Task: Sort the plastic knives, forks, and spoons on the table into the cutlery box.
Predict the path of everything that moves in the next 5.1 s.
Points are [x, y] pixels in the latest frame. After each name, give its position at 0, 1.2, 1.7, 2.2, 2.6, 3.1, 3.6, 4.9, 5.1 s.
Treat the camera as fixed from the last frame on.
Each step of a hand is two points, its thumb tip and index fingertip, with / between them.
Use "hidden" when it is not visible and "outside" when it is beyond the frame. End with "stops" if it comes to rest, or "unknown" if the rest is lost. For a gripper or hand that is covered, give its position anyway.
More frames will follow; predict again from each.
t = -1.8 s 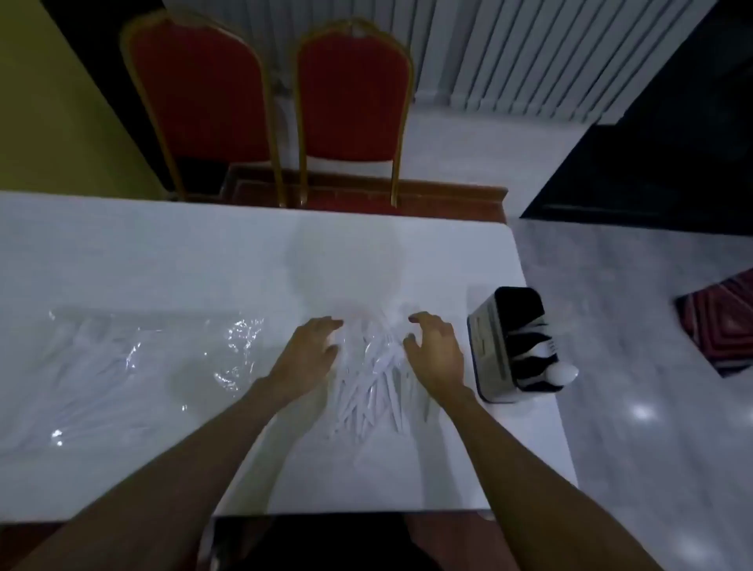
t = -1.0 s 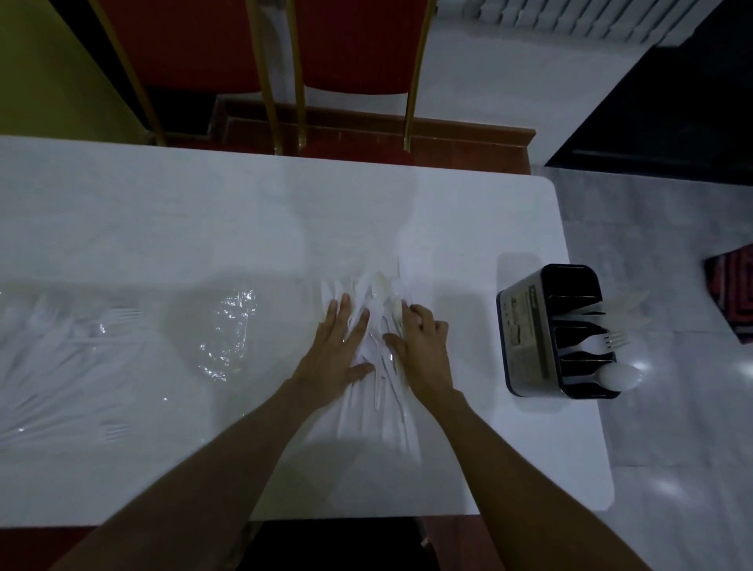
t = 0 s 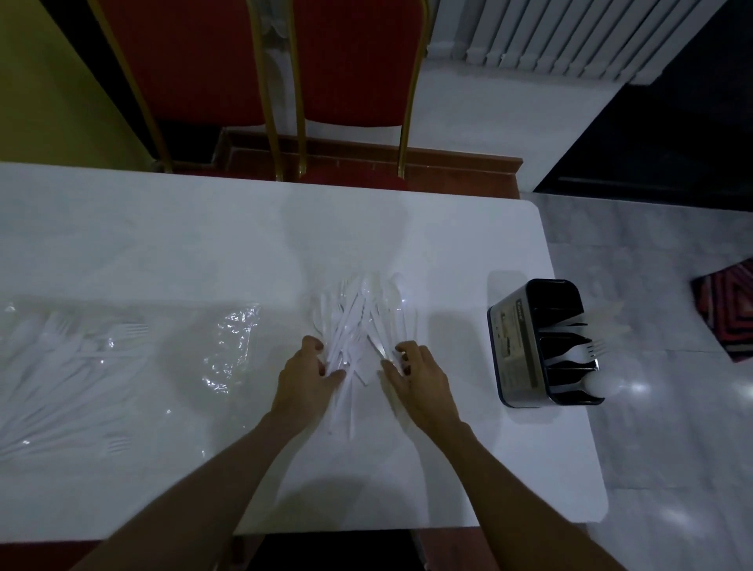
bunch of white plastic knives: hidden [410, 321] [420, 327] [438, 315] [387, 283] [432, 301] [425, 304] [578, 316] [575, 314]
bunch of white plastic knives: hidden hidden hidden [368, 368] [349, 381] [382, 371] [357, 387] [557, 315] hidden
left hand: [344, 369]/[322, 350] [362, 355]/[362, 350] [392, 360]/[374, 363] [383, 369]/[371, 367] [366, 389]/[359, 389] [393, 371]/[370, 370] [361, 402]/[356, 396] [540, 312]/[553, 300] [489, 293]/[500, 283]
right hand: [388, 362]/[396, 351] [394, 335]/[409, 334] [398, 350]/[426, 354] [430, 325]/[446, 337] [379, 312]/[396, 311] [416, 326]/[434, 335] [412, 323]/[422, 327] [573, 299]/[591, 282] [569, 260]/[567, 244]

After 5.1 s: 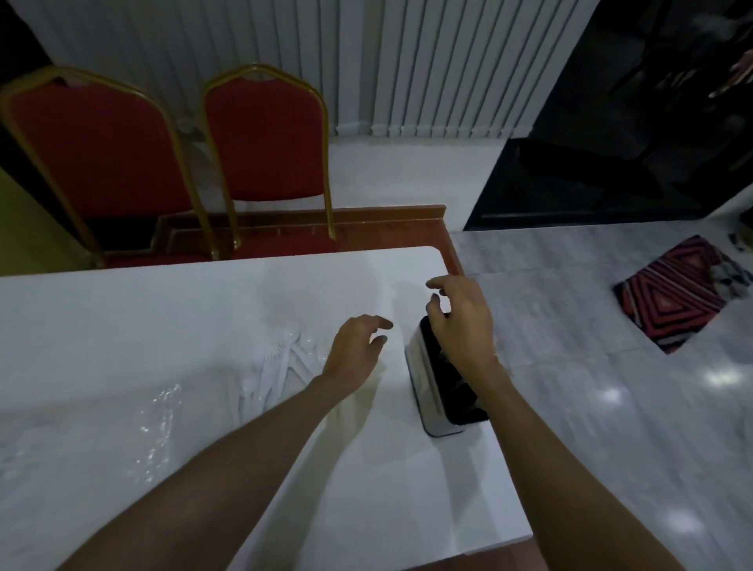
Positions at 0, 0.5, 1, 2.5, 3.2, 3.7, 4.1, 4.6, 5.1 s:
bunch of white plastic knives: hidden [228, 407] [217, 428] [227, 423] [236, 439] [227, 449] [221, 460] [213, 472] [347, 291]
bunch of white plastic knives: hidden hidden hidden [277, 388] [306, 392] [313, 390] [277, 409] [293, 401] [461, 293]
left hand: [382, 335]/[392, 325] [225, 417]/[221, 422] [215, 432]/[213, 441] [230, 420]/[220, 428] [246, 445]/[230, 437] [233, 444]/[216, 452] [229, 458]/[212, 476] [216, 488]/[219, 474] [368, 317]/[362, 310]
right hand: [434, 297]/[430, 284] [265, 419]/[286, 417] [279, 398]/[295, 390] [259, 386]/[264, 388] [282, 411]/[298, 405] [291, 396]/[303, 392] [252, 417]/[271, 413] [266, 425]/[276, 423] [429, 312]/[436, 313]

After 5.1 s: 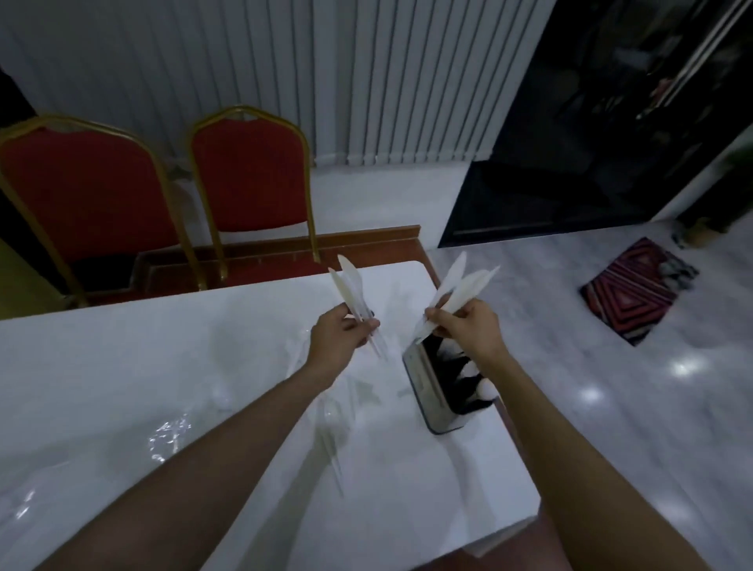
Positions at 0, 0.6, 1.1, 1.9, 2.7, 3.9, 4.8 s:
bunch of white plastic knives: [356, 300] [450, 329] [446, 340] hidden hidden hidden hidden
bunch of white plastic knives: [455, 294] [470, 324] [462, 335] [452, 339] stops
white plastic knife: hidden hidden hidden hidden [252, 426] [256, 436] [327, 381]
bunch of white plastic knives: hidden hidden hidden hidden [333, 424] [323, 425] [367, 367]
left hand: [377, 321]/[371, 316] [448, 349]/[443, 343] [439, 358]/[435, 337] [287, 401]/[288, 393] [258, 446]/[251, 449] [258, 442]/[255, 446] [330, 374]/[329, 378]
right hand: [430, 312]/[436, 313] [453, 343]/[468, 337] [463, 322]/[467, 330] [356, 392]/[345, 383] [324, 437]/[338, 426] [327, 430]/[335, 429] [365, 365]/[373, 368]

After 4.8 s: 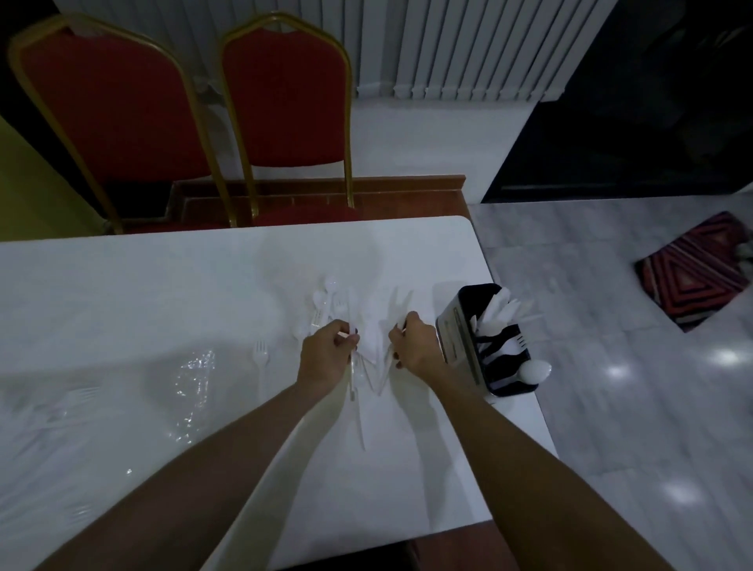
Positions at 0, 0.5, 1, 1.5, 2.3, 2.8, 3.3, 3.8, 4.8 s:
white plastic knife: [352, 341] [336, 345] [407, 266] [469, 265] hidden hidden hidden hidden hidden
bunch of white plastic knives: [395, 330] [381, 333] [482, 268] [498, 299] [499, 307] stops
bunch of white plastic forks: hidden hidden hidden hidden hidden hidden [286, 353] [256, 362] [316, 340]
left hand: [355, 334]/[354, 338] [336, 340]/[338, 345] [416, 276]/[411, 275] [474, 272]/[470, 270] [413, 322]/[416, 303] [305, 361]/[298, 363] [290, 387]/[285, 382] [265, 384]/[251, 386] [322, 350]/[315, 362]
right hand: [394, 328]/[402, 332] [382, 342]/[390, 345] [471, 283]/[480, 288] [491, 311]/[515, 299] [464, 284]/[456, 265] [358, 357]/[360, 353] [344, 344]/[349, 337] [336, 345]/[354, 340] [340, 387]/[371, 380]

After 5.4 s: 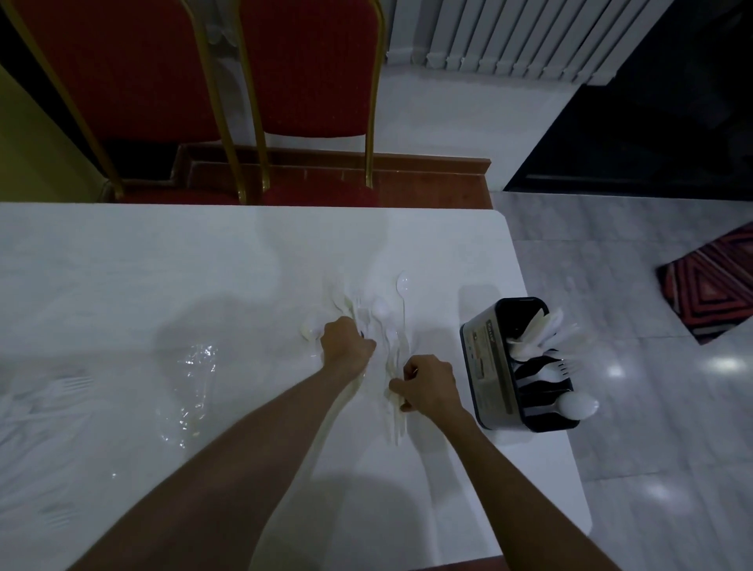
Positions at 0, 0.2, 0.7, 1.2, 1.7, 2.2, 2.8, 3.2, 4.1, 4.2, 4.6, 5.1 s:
bunch of white plastic forks: [358, 324] [359, 320] [360, 318] [361, 320] [361, 332] [395, 307] [511, 317] [515, 338] [511, 346] [509, 347] [534, 366] [534, 366]
bunch of white plastic forks: [398, 383] [396, 382] [399, 378] [401, 378] [400, 373] [468, 314] [566, 360] [548, 362] [550, 374] stops
bunch of white plastic spoons: hidden hidden hidden hidden hidden hidden [413, 346] [413, 346] [413, 346] [413, 346] [413, 346] [397, 336]
left hand: [372, 344]/[360, 345] [369, 342]/[359, 343] [371, 341]/[360, 340] [372, 333]/[356, 337] [369, 345]/[356, 348] [407, 332]/[406, 342] [549, 356]/[535, 368] [550, 383]/[539, 390] [539, 380]/[549, 363] [532, 382]/[546, 362] [399, 350]/[406, 337] [320, 360]/[310, 373]
right hand: [392, 384]/[405, 386] [393, 382]/[407, 385] [398, 379]/[409, 382] [401, 377]/[412, 379] [400, 373]/[411, 374] [453, 335]/[472, 353] [567, 374]/[576, 379] [549, 390]/[561, 371] [559, 402]/[562, 369] [567, 402]/[571, 367] [487, 360]/[482, 347] [399, 365]/[411, 373]

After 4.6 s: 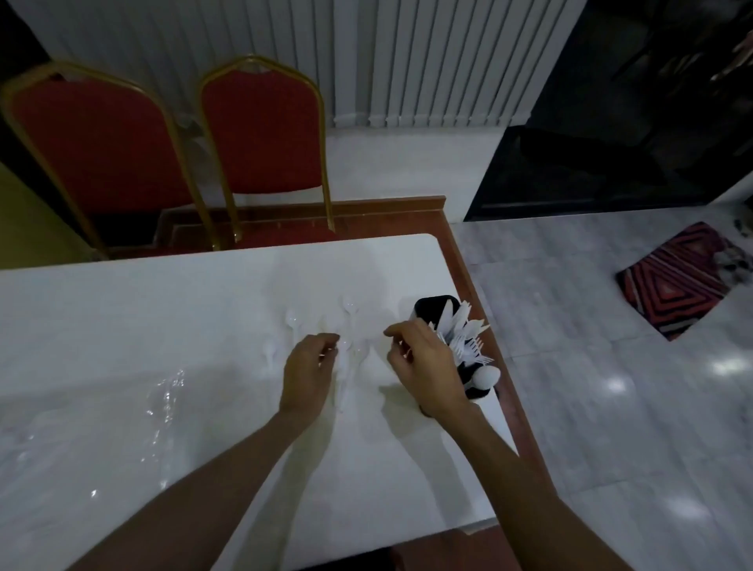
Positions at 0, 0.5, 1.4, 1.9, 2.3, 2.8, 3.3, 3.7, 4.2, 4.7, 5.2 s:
bunch of white plastic spoons: [269, 359] [268, 364] [282, 335] [332, 337] [330, 340] [347, 322] [436, 334] [442, 345] [431, 329] [443, 351] [447, 357]
bunch of white plastic spoons: [349, 347] [344, 346] [360, 323] [369, 333] [369, 331] [407, 309] [475, 330] [487, 335] [490, 343] [470, 370] [476, 375]
left hand: [331, 348]/[337, 338] [274, 372]/[267, 385] [286, 343]/[281, 351] [345, 336]/[333, 343] [335, 360]/[322, 360] [354, 334]/[357, 335] [445, 349]/[442, 352] [452, 360]/[444, 366] [442, 340]/[438, 347] [454, 366]/[448, 370] [459, 380]/[452, 377]
right hand: [397, 344]/[392, 334] [346, 370]/[359, 377] [349, 330]/[360, 333] [360, 348]/[366, 352] [357, 352]/[365, 356] [398, 334]/[403, 339] [468, 356]/[477, 359] [473, 367]/[482, 355] [472, 372]/[478, 365] [465, 390]/[483, 381] [472, 392]/[465, 361]

